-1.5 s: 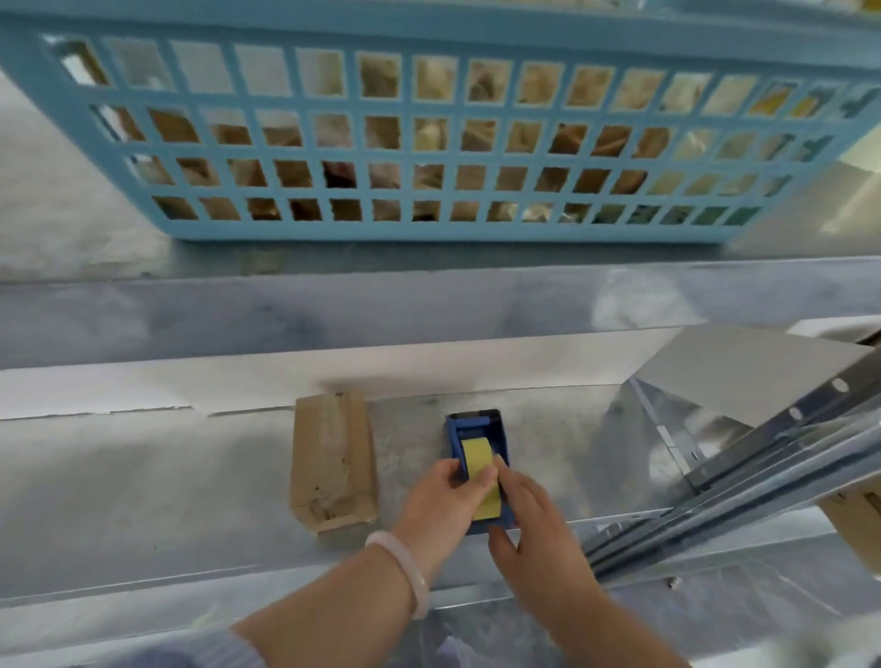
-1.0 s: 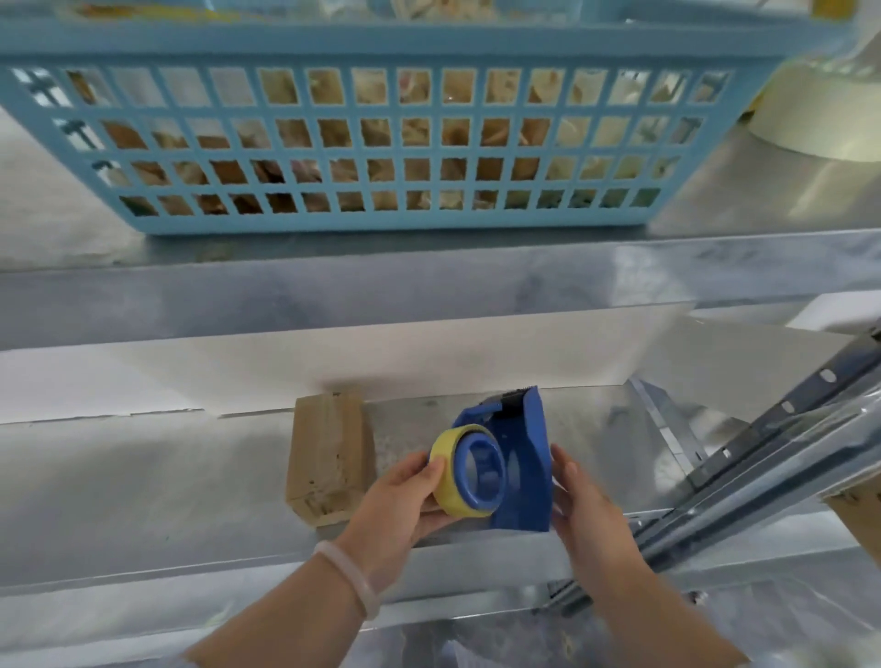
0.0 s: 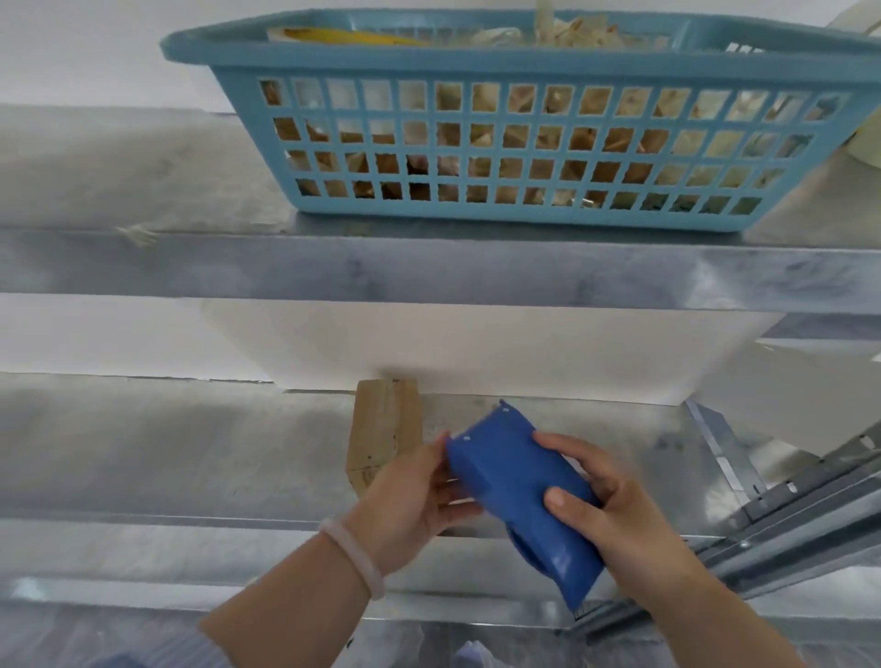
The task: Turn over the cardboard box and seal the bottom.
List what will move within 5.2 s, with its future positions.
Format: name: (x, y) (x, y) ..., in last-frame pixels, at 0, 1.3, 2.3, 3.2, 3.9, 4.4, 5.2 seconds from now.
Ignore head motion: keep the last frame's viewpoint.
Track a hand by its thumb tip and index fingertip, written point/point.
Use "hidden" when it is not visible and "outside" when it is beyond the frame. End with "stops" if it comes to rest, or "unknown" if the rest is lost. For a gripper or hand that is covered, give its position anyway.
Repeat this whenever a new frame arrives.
blue tape dispenser with yellow roll: (526, 499) (516, 483) (506, 482) (474, 472) (563, 456) (553, 459) (553, 459)
left hand: (453, 434)/(485, 449) (334, 452)/(340, 454) (407, 438)/(416, 398) (406, 435)/(412, 398) (374, 430)/(404, 400) (391, 450)/(380, 420) (378, 434)/(351, 400)
right hand: (539, 492)/(535, 436) (513, 495)/(486, 440) (503, 494)/(476, 446) (459, 451)/(448, 408) (569, 544)/(539, 474) (462, 489)/(456, 472) (406, 453)/(420, 401)

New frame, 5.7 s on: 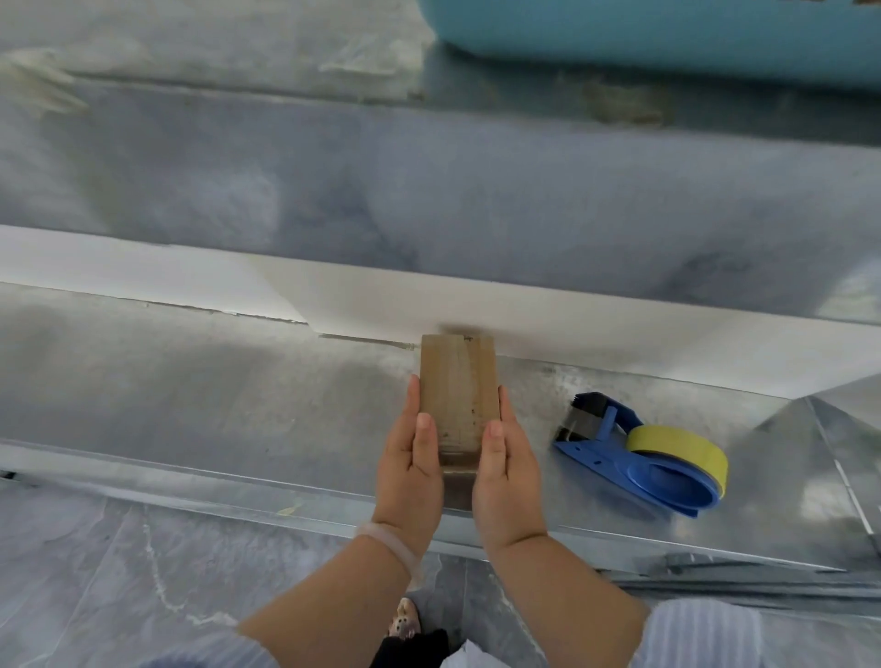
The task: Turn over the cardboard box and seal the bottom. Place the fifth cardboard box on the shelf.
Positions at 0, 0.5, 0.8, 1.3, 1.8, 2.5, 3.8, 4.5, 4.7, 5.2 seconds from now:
small brown cardboard box: (458, 401) (459, 403) (458, 403) (459, 447) (468, 450) (468, 450) outside outside outside outside
left hand: (431, 414)/(425, 375) (442, 436)/(415, 375) (425, 425)/(426, 384) (397, 401)/(358, 362) (418, 408)/(417, 383) (436, 401)/(426, 389) outside outside outside outside
right hand: (491, 422)/(495, 387) (468, 433)/(500, 381) (490, 426)/(501, 385) (517, 418)/(482, 416) (500, 423)/(521, 390) (493, 422)/(509, 397) outside outside outside outside

